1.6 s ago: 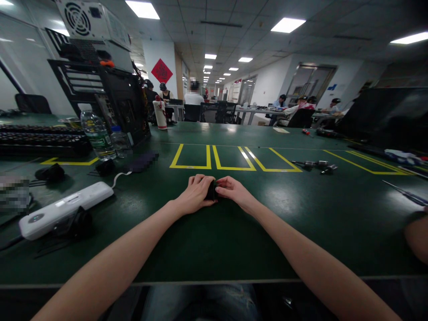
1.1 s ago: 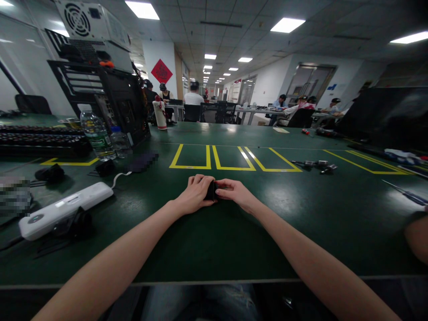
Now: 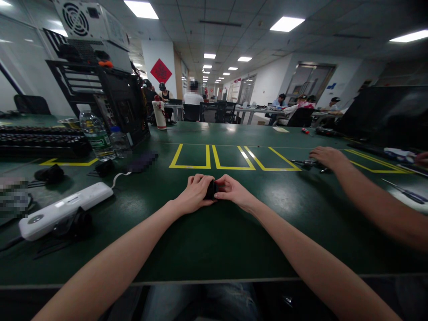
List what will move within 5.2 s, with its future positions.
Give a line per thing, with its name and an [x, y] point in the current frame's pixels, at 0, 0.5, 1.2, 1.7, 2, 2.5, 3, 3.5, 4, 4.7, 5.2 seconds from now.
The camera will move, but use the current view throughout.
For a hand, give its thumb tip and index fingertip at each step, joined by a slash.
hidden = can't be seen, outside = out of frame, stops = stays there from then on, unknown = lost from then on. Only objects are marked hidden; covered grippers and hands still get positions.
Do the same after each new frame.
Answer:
small black plastic module: [211, 190] [211, 190] [208, 187] [207, 187] [210, 192] [213, 196] [208, 198] [146, 163] [74, 176] [75, 183] [75, 183]
left hand: [214, 201]/[216, 181] [214, 200]/[216, 181] [214, 197]/[211, 178] [214, 197]/[208, 179] [214, 202]/[216, 178] [217, 205]/[219, 187] [214, 208]/[217, 194] [160, 171]/[159, 161] [95, 182]/[92, 174] [101, 171]/[98, 162] [108, 171]/[105, 162]
right hand: [216, 197]/[216, 185] [216, 188]/[215, 184] [218, 194]/[217, 180] [219, 195]/[218, 186] [217, 201]/[213, 189] [217, 200]/[219, 190] [215, 200]/[216, 188] [216, 193]/[215, 189] [215, 195]/[213, 192] [215, 197]/[212, 194] [213, 197]/[211, 196]

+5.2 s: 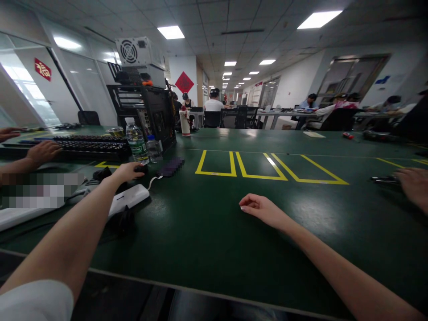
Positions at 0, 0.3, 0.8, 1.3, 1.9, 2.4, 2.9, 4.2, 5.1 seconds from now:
small black plastic module: [140, 169] [149, 146] [238, 197] [242, 198] stops
left hand: [145, 175]/[143, 167] [155, 150]/[149, 144] [248, 204]/[237, 191] [248, 213]/[246, 187] stops
right hand: [244, 208]/[241, 206] [242, 208]/[239, 205] [245, 195]/[243, 194] [244, 198]/[241, 193] stops

